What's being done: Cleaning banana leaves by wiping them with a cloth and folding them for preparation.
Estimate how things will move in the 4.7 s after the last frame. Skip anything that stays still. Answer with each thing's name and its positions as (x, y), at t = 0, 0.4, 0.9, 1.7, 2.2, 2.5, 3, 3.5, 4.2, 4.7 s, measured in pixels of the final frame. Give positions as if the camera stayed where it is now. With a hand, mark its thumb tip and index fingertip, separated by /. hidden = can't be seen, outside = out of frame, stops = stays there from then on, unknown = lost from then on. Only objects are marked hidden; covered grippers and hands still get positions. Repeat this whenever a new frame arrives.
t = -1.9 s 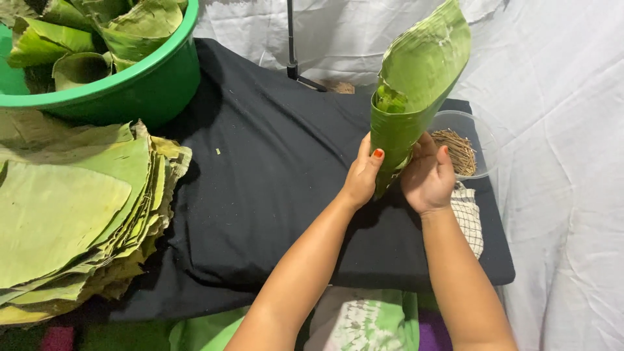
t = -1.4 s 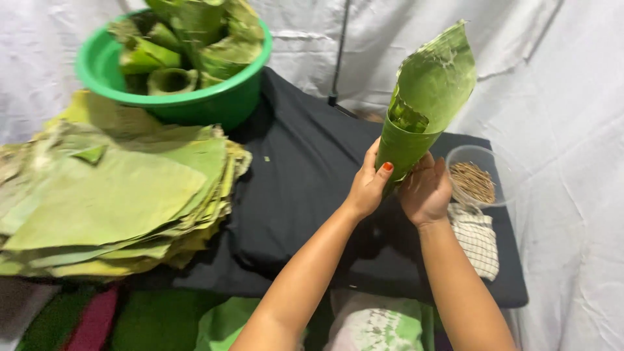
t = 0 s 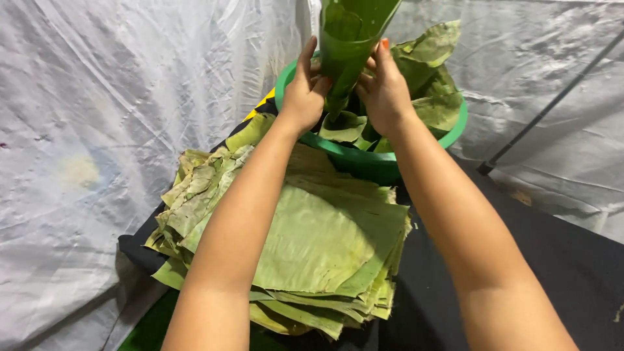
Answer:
rolled banana leaf cone: (348, 44) (301, 73) (304, 74) (314, 82) stops
flat tapered banana leaf piece: (307, 234) (307, 234) (307, 234) (307, 234) (302, 237) (304, 228) (301, 228) (352, 227) (590, 276) (578, 303)
left hand: (327, 76)/(312, 39) (294, 101)/(270, 50) (301, 106)/(291, 90) (225, 188)/(205, 165) (233, 273)/(222, 260) (226, 271)/(224, 261) (223, 278)/(222, 271) (263, 293)/(262, 286) (491, 307)/(489, 297) (502, 323)/(506, 296)
right hand: (383, 43)/(355, 35) (333, 66)/(324, 72) (328, 76)/(321, 90) (380, 167)/(334, 154) (366, 297)/(357, 281) (363, 291)/(361, 279) (363, 303)/(348, 278) (443, 300)/(420, 279) outside outside

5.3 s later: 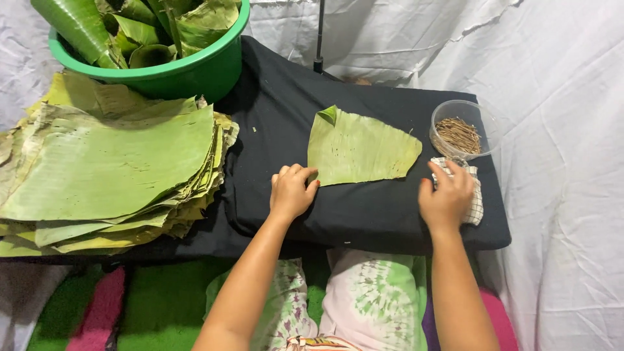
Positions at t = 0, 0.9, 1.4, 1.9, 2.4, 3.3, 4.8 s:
white checkered cloth: (462, 190) (394, 151) (358, 149) (393, 141) (340, 144) (317, 156) (332, 116)
left hand: (316, 183)/(316, 173) (310, 181)/(314, 172) (308, 181)/(312, 172) (309, 181)/(312, 173) (309, 181)/(312, 180) (305, 179)/(310, 176) (304, 179)/(308, 176)
right hand: (427, 182)/(431, 166) (395, 176)/(389, 155) (354, 165)/(355, 148) (391, 157)/(391, 144) (338, 162)/(335, 146) (323, 173)/(314, 158) (331, 132)/(330, 120)

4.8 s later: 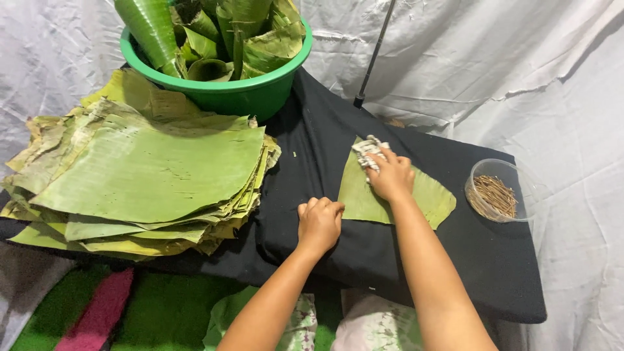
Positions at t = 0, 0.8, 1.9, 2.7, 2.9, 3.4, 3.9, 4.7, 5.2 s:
white checkered cloth: (371, 154) (369, 186) (395, 206) (385, 191) (365, 192) (338, 177) (398, 198) (398, 194) (354, 155)
left hand: (339, 213)/(343, 210) (339, 211)/(342, 210) (338, 212)/(342, 211) (422, 228)/(416, 215) (399, 226)/(395, 213) (368, 197)/(358, 186) (430, 236)/(426, 216) (423, 231)/(422, 211) (382, 180)/(376, 166)
right hand: (368, 169)/(369, 158) (373, 207)/(370, 191) (429, 212)/(430, 202) (433, 227)/(428, 214) stops

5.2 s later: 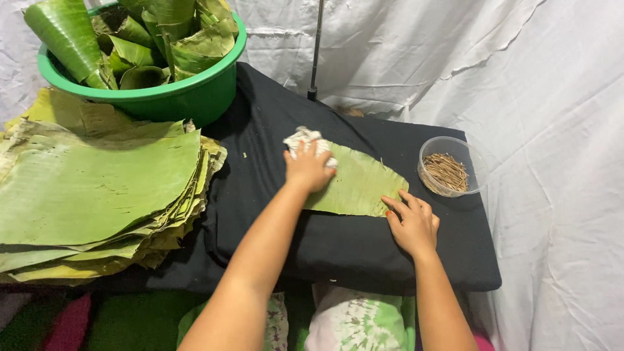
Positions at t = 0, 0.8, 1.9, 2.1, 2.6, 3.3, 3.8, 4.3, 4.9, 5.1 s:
white checkered cloth: (309, 147) (338, 183) (343, 161) (323, 151) (336, 159) (305, 182) (258, 167) (256, 172) stops
left hand: (337, 169)/(331, 156) (362, 215)/(359, 195) (370, 190)/(367, 174) (349, 175)/(345, 162) (355, 187)/(356, 170) (327, 213)/(324, 195) (275, 191)/(278, 177) (300, 209)/(308, 193) (298, 195)/(302, 192) (295, 186)/(298, 186)
right hand: (390, 212)/(383, 198) (391, 212)/(384, 198) (390, 213)/(383, 198) (391, 212)/(383, 198) (389, 213)/(383, 199) (390, 213)/(383, 200) (403, 211)/(398, 197) (402, 212)/(396, 198) (392, 214)/(392, 207) (396, 207)/(394, 204)

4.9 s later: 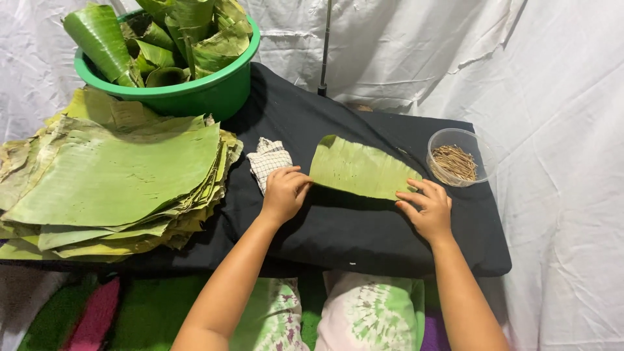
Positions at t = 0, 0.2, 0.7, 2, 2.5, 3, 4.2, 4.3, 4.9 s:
white checkered cloth: (270, 163) (270, 163) (270, 163) (270, 163) (273, 160) (312, 149) (351, 156) (372, 168) (335, 157)
left hand: (309, 184)/(312, 182) (305, 175)/(309, 174) (305, 140)/(310, 142) (320, 166)/(318, 149) (300, 190)/(289, 166) (313, 169)/(320, 151) (367, 174)/(369, 166) (389, 197)/(392, 179) (356, 182)/(351, 167)
right hand: (399, 202)/(399, 195) (402, 194)/(400, 191) (414, 152)/(412, 156) (407, 181)/(403, 172) (408, 179)/(403, 174) stops

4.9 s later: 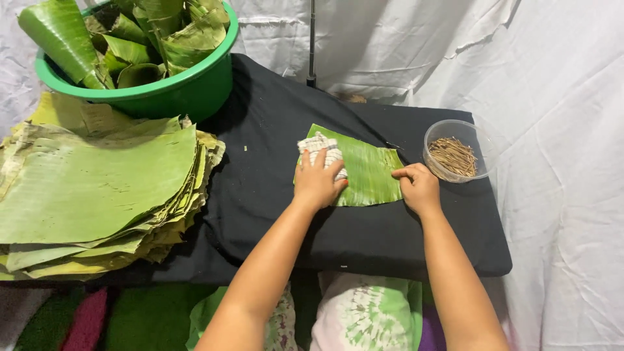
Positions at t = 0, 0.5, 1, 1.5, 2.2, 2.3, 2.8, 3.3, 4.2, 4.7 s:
white checkered cloth: (322, 156) (349, 153) (316, 134) (342, 155) (297, 166) (284, 163) (358, 176) (354, 181) (386, 162) (341, 150)
left hand: (345, 181)/(340, 166) (372, 178)/(370, 165) (340, 154)/(336, 144) (360, 181)/(362, 164) (319, 193)/(317, 175) (309, 188)/(305, 171) (372, 194)/(365, 171) (316, 185)/(309, 168) (311, 185)/(308, 168) (310, 184)/(307, 167)
right hand: (405, 178)/(392, 174) (404, 178)/(391, 173) (405, 180)/(391, 175) (404, 179)/(392, 174) (403, 179)/(392, 176) (403, 180)/(392, 175) (401, 177)/(393, 173) (355, 180)/(358, 163) (388, 175)/(387, 160) (335, 168)/(332, 152)

